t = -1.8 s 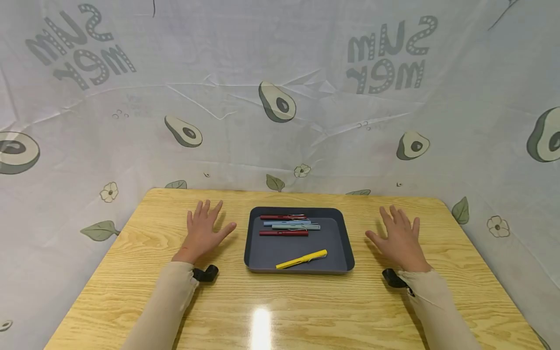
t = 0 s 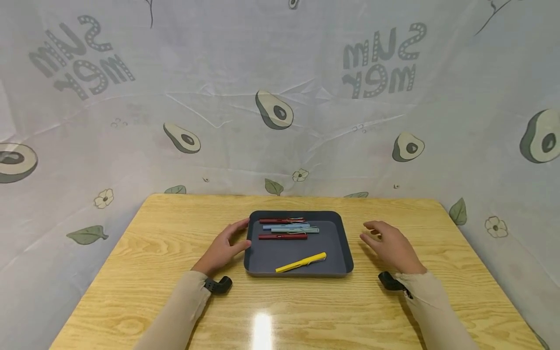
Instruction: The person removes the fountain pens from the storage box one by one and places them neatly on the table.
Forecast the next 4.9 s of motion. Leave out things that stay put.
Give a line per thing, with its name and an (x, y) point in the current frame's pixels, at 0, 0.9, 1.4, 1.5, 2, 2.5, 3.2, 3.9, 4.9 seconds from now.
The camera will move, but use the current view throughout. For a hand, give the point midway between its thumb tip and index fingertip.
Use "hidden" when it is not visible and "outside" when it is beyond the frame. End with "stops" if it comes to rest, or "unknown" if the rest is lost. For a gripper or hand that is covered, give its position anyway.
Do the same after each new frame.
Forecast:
yellow fountain pen: (301, 262) (301, 262) (301, 262) (301, 262) (301, 262) (303, 263) (302, 263) (301, 262) (308, 243)
right hand: (367, 230) (345, 230) (330, 238) (327, 241) (320, 254) (323, 258) (323, 259) (323, 259) (331, 243)

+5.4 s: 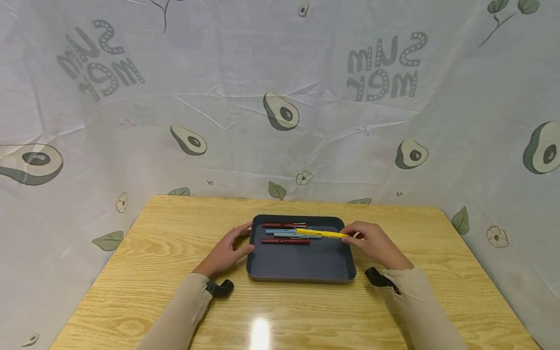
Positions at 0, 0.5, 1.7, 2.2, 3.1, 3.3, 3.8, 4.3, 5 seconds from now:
yellow fountain pen: (322, 233) (330, 233) (338, 226) (347, 223) (364, 218) (365, 219) (370, 223) (372, 233) (371, 235)
right hand: (346, 238) (354, 235) (362, 227) (370, 226) (387, 221) (389, 222) (393, 225) (394, 231) (392, 234)

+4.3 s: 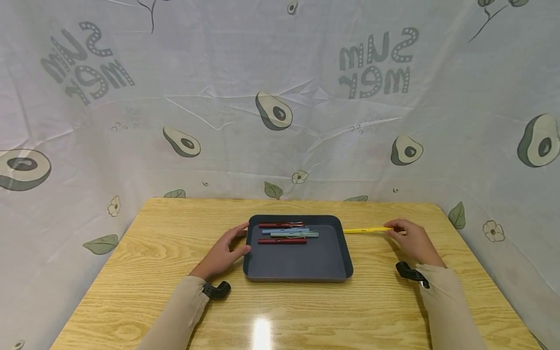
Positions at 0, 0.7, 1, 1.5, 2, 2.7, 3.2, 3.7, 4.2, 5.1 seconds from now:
right hand: (390, 228) (389, 232) (389, 230) (382, 222) (370, 221) (356, 225) (353, 226) (348, 228) (342, 229) (325, 232)

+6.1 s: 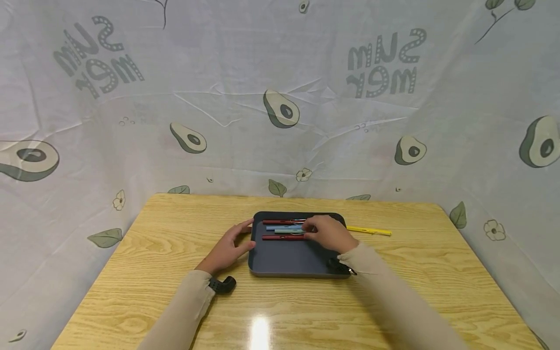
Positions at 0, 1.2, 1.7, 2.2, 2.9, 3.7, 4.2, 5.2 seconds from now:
dark red fountain pen: (286, 237) (287, 236) (287, 236) (285, 236) (290, 236) (303, 227) (319, 217) (343, 209)
right hand: (308, 235) (310, 240) (311, 239) (309, 239) (314, 235) (331, 226) (348, 217) (370, 210)

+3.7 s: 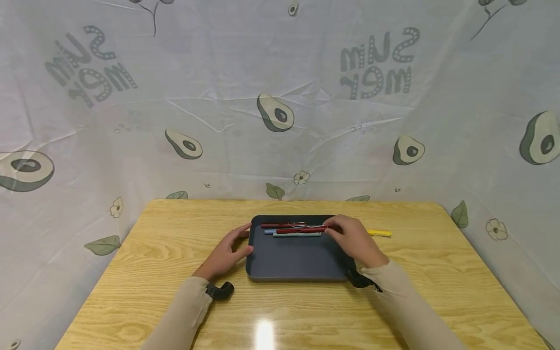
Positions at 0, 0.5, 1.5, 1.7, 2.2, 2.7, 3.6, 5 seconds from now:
dark red fountain pen: (301, 230) (316, 219) (341, 211) (343, 210) (353, 209) (361, 216) (364, 225) (364, 220)
right hand: (329, 229) (346, 219) (369, 212) (371, 210) (381, 210) (387, 214) (388, 227) (365, 214)

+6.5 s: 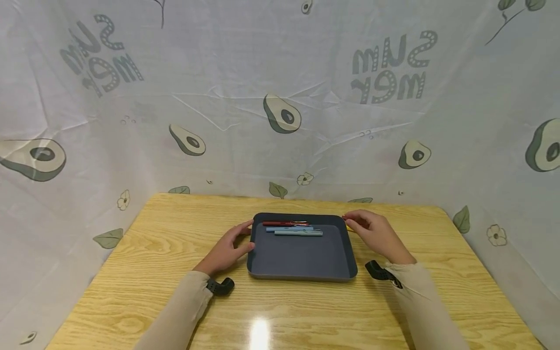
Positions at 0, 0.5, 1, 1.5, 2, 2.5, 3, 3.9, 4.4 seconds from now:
pale teal fountain pen: (298, 232) (298, 232) (298, 232) (297, 233) (298, 234) (298, 234) (298, 233) (304, 220) (313, 216)
right hand: (350, 219) (332, 214) (322, 228) (321, 233) (320, 234) (321, 235) (320, 234) (328, 223) (336, 218)

